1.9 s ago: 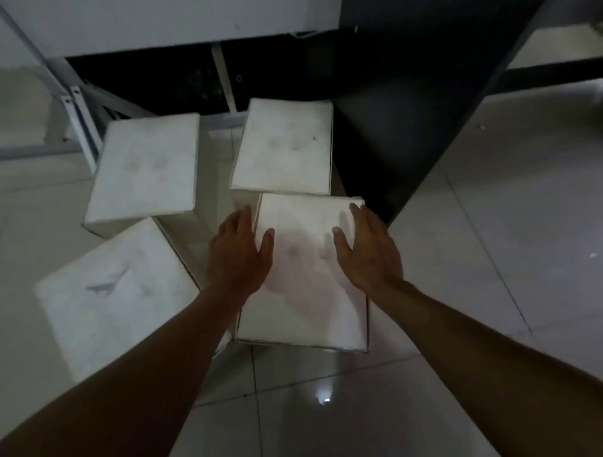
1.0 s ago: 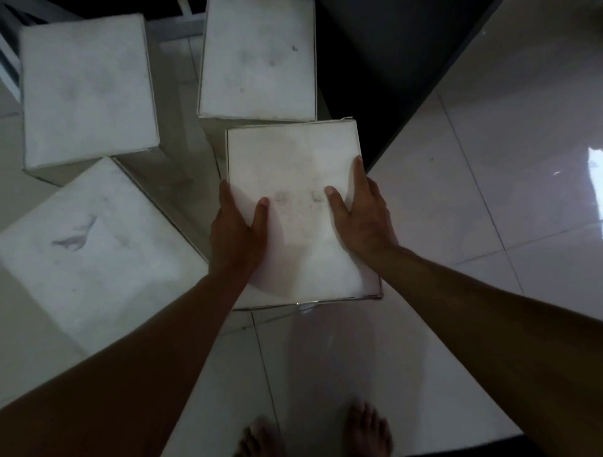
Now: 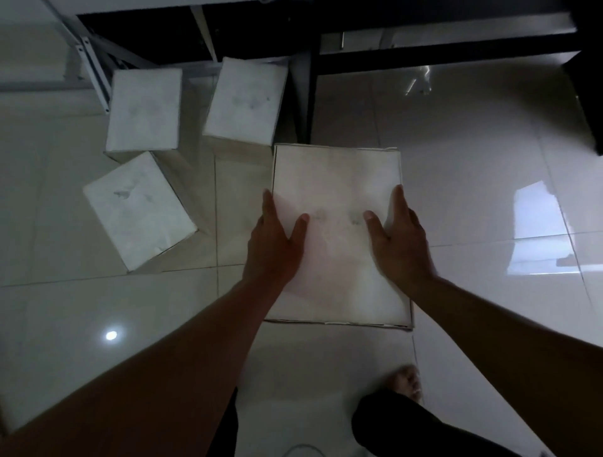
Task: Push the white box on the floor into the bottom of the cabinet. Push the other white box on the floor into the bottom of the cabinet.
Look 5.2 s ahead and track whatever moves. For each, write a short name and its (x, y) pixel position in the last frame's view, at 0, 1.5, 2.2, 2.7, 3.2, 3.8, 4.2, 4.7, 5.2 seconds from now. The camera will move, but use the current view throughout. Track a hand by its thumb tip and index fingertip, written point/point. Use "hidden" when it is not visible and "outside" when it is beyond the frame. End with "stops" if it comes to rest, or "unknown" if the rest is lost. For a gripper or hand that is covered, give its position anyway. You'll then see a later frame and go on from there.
white box with two smudges: (337, 236) (358, 220) (346, 170) (340, 143) (338, 134) (332, 125) stops
white box with torn patch: (143, 212) (143, 212) (143, 212) (143, 212) (143, 212) (143, 212) (143, 212) (143, 212) (158, 211)
left hand: (305, 213)/(264, 186) (358, 264)/(350, 222) (335, 209)/(340, 190) (329, 179)/(335, 158) (327, 171)/(333, 150) (289, 188)/(284, 172) (207, 207)/(195, 190) (112, 218)/(100, 203) (117, 218)/(90, 219)
right hand: (368, 211)/(400, 181) (370, 266)/(366, 225) (357, 210)/(355, 187) (353, 181)/(349, 160) (352, 171)/(347, 150) (316, 183)/(307, 171) (239, 195)/(231, 180) (144, 203)/(146, 182) (159, 205)/(177, 185)

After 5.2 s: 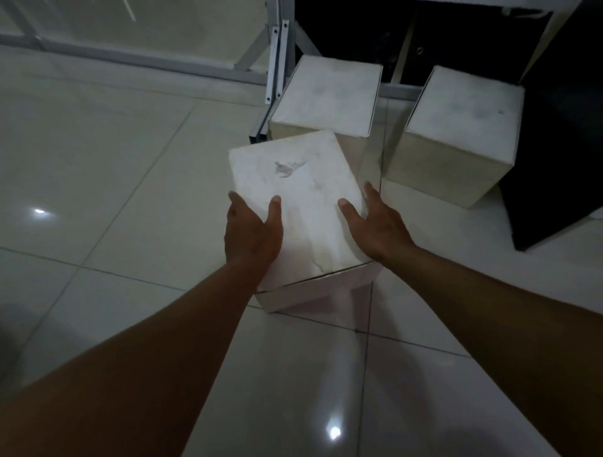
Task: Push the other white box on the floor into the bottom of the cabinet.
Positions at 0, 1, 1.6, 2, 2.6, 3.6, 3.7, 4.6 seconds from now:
white box with torn patch: (303, 219) (414, 230) hidden hidden outside outside outside outside
left hand: (276, 197)/(230, 191) (427, 112)/(338, 139) unknown
right hand: (343, 198)/(368, 180) outside unknown

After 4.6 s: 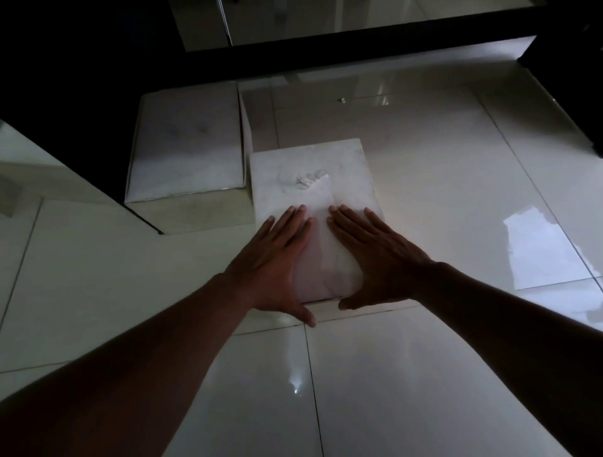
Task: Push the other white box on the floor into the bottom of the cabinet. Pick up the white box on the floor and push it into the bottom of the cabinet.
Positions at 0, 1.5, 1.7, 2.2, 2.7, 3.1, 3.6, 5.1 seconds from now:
white box with torn patch: (318, 221) (289, 139) (292, 138) (174, 81) stops
left hand: (319, 323)/(310, 214) (280, 189)/(284, 153) (282, 189)/(284, 152) (238, 139)/(238, 115) unknown
right hand: (337, 305)/(335, 216) (307, 187)/(297, 143) (308, 190)/(298, 145) (293, 143)/(291, 112) unknown

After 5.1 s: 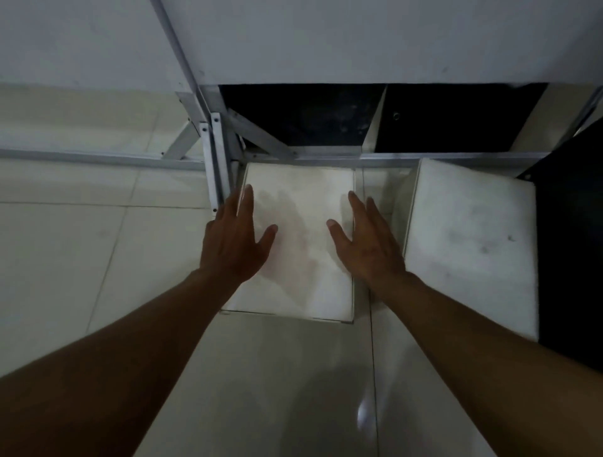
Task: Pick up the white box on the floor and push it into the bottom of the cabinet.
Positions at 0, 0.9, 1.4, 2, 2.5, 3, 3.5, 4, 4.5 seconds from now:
left hand: (276, 226)/(247, 186) (269, 221)/(207, 185) unknown
right hand: (330, 219)/(354, 189) (323, 215)/(369, 178) unknown

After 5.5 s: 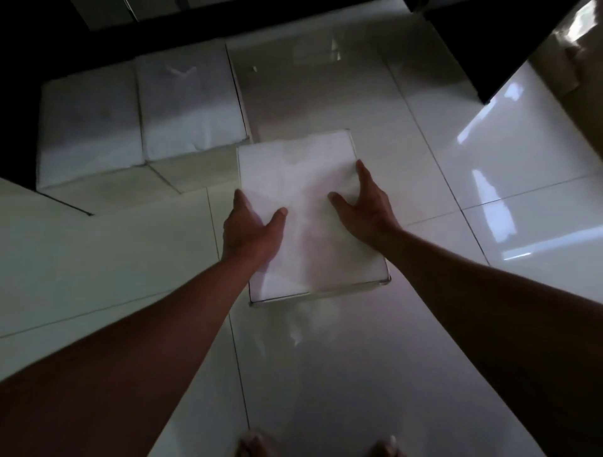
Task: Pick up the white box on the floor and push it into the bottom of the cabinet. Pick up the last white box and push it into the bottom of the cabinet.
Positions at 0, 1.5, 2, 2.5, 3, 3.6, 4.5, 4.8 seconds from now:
plain white box: (309, 219) (326, 168) (309, 116) (288, 88) (284, 85) (269, 54) stops
left hand: (286, 206)/(245, 199) (311, 229)/(311, 178) (293, 168)/(295, 134) (280, 140)/(282, 105) (277, 137)/(277, 101) (276, 118)/(270, 90) unknown
right hand: (332, 191)/(359, 158) (336, 224)/(333, 178) (324, 168)/(320, 131) (309, 140)/(304, 105) (305, 138)/(300, 103) (300, 120)/(297, 93) unknown

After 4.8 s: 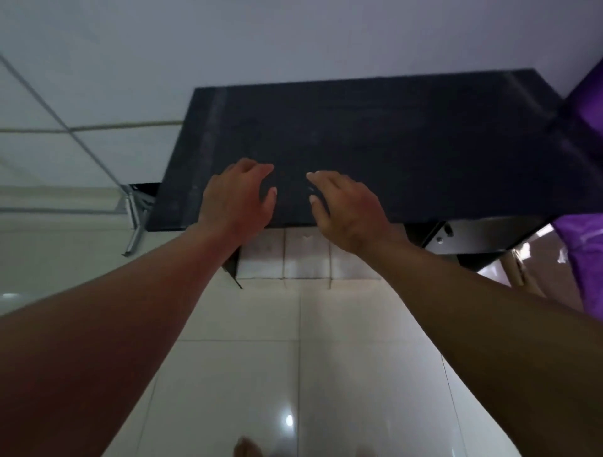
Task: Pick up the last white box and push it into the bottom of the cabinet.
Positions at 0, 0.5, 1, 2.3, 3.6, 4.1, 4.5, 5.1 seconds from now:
white box with small dark mark: (199, 238) (199, 238) (199, 238) (199, 238) (179, 239) (117, 202) (54, 162) (50, 167)
left hand: (274, 187)/(269, 162) (36, 158)/(33, 133) (27, 142)/(25, 125) (183, 224)/(181, 214) (167, 233)/(164, 227) (99, 196)/(96, 191) (30, 152)/(28, 148) (6, 141)/(16, 136)
right hand: (316, 197)/(314, 173) (105, 160)/(107, 135) (72, 143)/(79, 130) (201, 226)/(215, 220) (188, 236)/(204, 233) (130, 198)/(150, 195) (69, 154)/(101, 150) (64, 147)/(115, 143)

